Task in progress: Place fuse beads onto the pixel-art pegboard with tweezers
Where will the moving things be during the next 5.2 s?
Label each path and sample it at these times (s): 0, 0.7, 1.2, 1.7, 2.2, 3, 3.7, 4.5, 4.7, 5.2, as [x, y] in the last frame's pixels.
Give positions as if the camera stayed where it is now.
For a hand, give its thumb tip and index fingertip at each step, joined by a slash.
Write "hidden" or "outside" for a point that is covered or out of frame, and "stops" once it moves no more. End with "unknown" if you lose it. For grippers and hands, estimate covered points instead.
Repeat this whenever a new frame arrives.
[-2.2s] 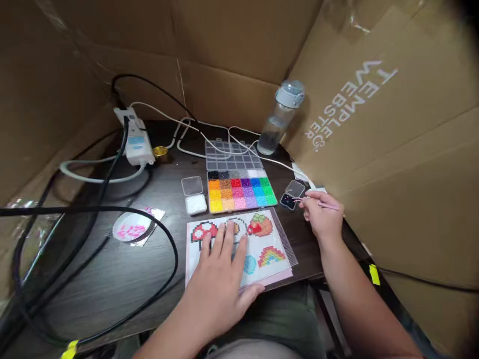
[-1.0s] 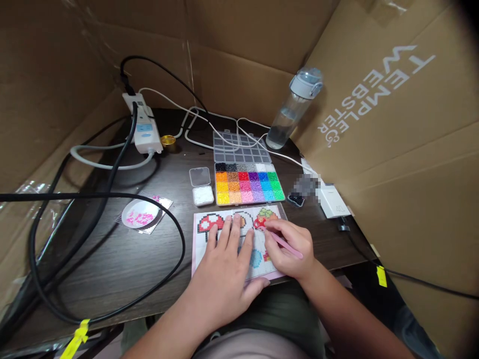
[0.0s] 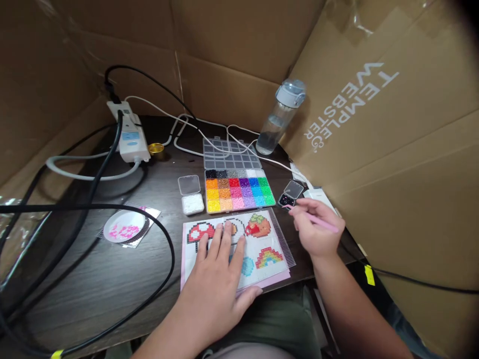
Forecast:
pink tweezers: [313, 217] [318, 204] [283, 243] [273, 247] [273, 246] [282, 229] [289, 216] [291, 216] [290, 217] [287, 218]
right hand: [295, 209]/[296, 203] [303, 200]/[305, 194] [266, 235]/[261, 228] [261, 238]/[254, 232] [261, 238]/[253, 232] unknown

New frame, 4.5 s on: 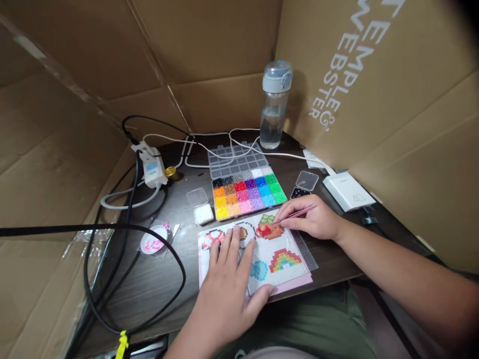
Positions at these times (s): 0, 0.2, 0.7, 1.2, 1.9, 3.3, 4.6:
pink tweezers: [294, 214] [294, 216] [292, 216] [292, 217] [290, 206] [257, 176] [290, 221]
right hand: [281, 224]/[277, 223] [280, 225]/[277, 224] [279, 227]/[276, 226] [279, 227]/[275, 226] [278, 212]/[275, 211] [240, 177]/[246, 180] [278, 229]/[275, 227]

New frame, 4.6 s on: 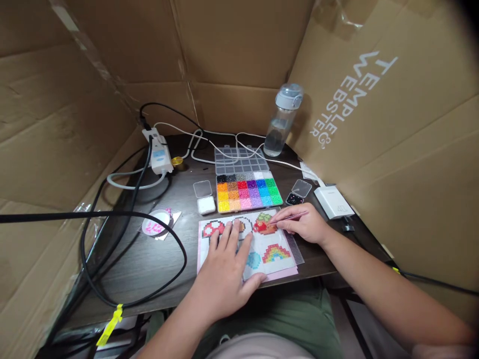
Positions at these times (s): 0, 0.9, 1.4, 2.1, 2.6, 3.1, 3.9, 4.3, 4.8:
pink tweezers: [287, 218] [286, 217] [262, 177] [278, 184] [288, 216] [287, 217] [258, 178] [271, 180] [288, 213]
right hand: [276, 224]/[272, 222] [276, 223]/[273, 221] [244, 179]/[247, 180] [263, 189]/[262, 188] [274, 222]/[270, 220] [274, 223]/[271, 222] [244, 178]/[247, 181] [257, 182]/[258, 184] [275, 223]/[272, 219]

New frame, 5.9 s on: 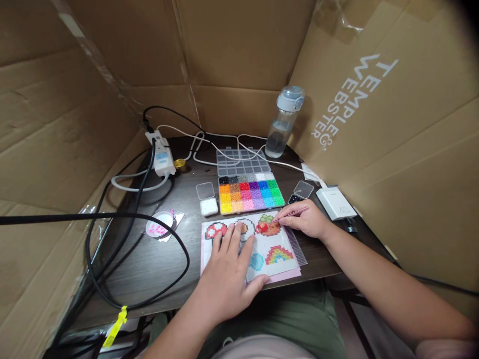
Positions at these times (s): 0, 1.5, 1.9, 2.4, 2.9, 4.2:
pink tweezers: [289, 214] [288, 216] [288, 218] [288, 218] [280, 195] [261, 181]
right hand: [277, 222]/[275, 220] [276, 222]/[271, 219] [276, 225]/[272, 222] [276, 225]/[272, 223] [267, 199]/[264, 199] [246, 181]/[252, 183]

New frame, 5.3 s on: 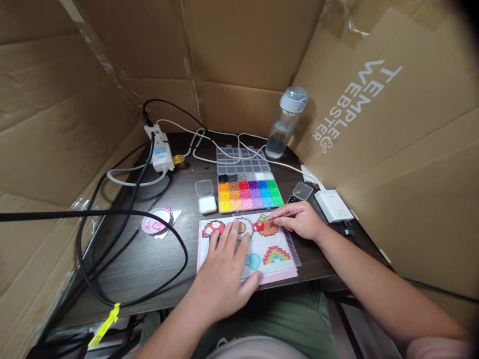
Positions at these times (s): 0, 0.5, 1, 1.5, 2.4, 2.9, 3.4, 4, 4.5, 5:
pink tweezers: [285, 215] [286, 215] [286, 216] [266, 180] [285, 215] [285, 215] [284, 216] [270, 181] [269, 183] [286, 216]
right hand: [273, 221]/[269, 219] [272, 221]/[268, 220] [273, 221]/[269, 220] [251, 181]/[252, 183] [271, 222]/[267, 220] [272, 221]/[268, 219] [271, 221]/[267, 220] [254, 181]/[253, 184] [255, 185]/[255, 185] [272, 223]/[268, 221]

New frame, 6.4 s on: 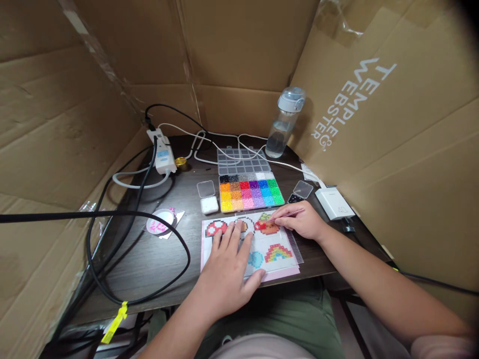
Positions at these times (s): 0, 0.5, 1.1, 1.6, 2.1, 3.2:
pink tweezers: [287, 215] [285, 208] [262, 181] [267, 182] [287, 220] [289, 218]
right hand: [274, 221]/[270, 221] [272, 211]/[268, 211] [248, 182]/[250, 184] [252, 182]/[254, 183] [276, 224]/[271, 223] [275, 223]/[272, 222]

